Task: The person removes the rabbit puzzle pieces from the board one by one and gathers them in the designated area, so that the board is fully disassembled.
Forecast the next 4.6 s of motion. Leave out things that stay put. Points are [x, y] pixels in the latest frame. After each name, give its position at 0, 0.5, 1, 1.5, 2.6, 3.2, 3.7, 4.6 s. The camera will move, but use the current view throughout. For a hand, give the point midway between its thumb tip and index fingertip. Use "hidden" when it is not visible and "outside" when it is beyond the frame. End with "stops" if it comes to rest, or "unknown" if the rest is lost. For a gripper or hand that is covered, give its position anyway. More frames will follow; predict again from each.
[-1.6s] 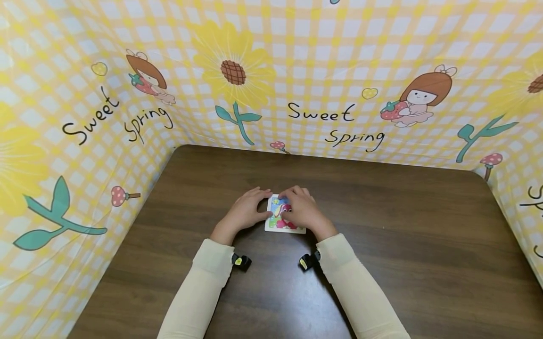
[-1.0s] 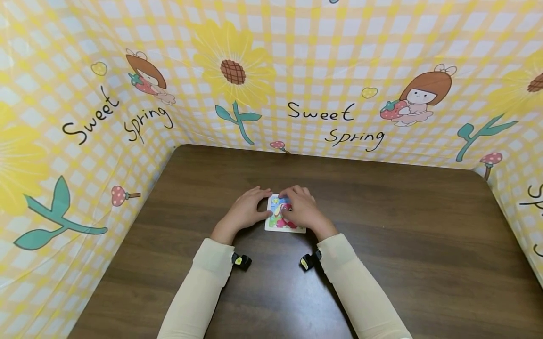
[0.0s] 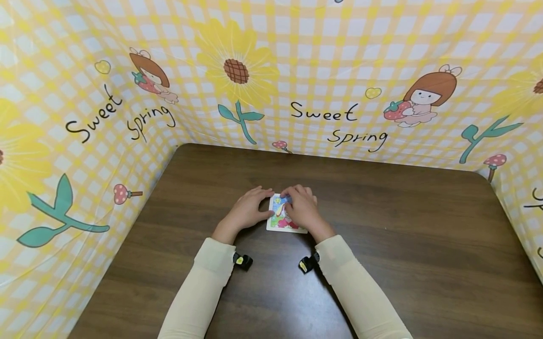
blue corner puzzle piece with yellow-green patch: [277, 201] [277, 201] [277, 200] [277, 200] [277, 200] [277, 200] [277, 200] [314, 198]
right hand: [274, 199] [274, 199] [272, 199] [270, 200] [271, 201] [270, 200] [270, 199] [307, 198]

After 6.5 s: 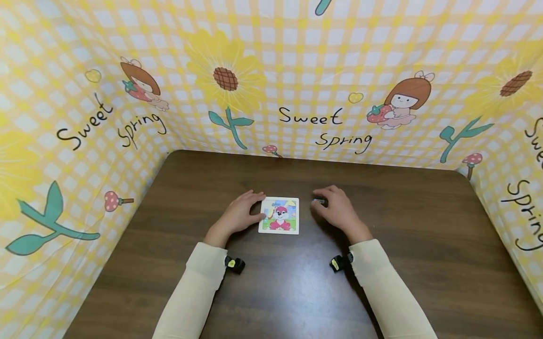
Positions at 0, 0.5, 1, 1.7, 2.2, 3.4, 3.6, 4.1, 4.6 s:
right hand: [303, 197] [280, 201] [273, 203] stops

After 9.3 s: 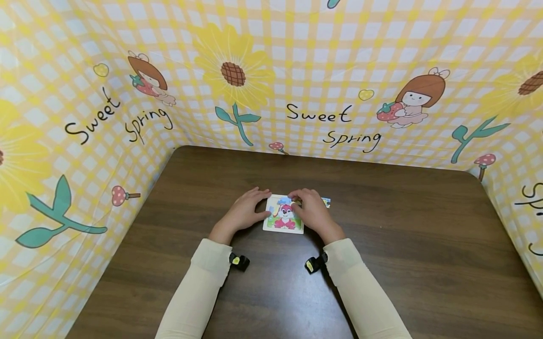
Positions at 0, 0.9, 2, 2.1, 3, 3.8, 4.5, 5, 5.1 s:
blue edge puzzle piece with pink patch: [285, 202] [290, 200] [343, 203] stops
right hand: [281, 201] [286, 200] [337, 203] [339, 203] [339, 204] [337, 204] [307, 199] [286, 199] [285, 199]

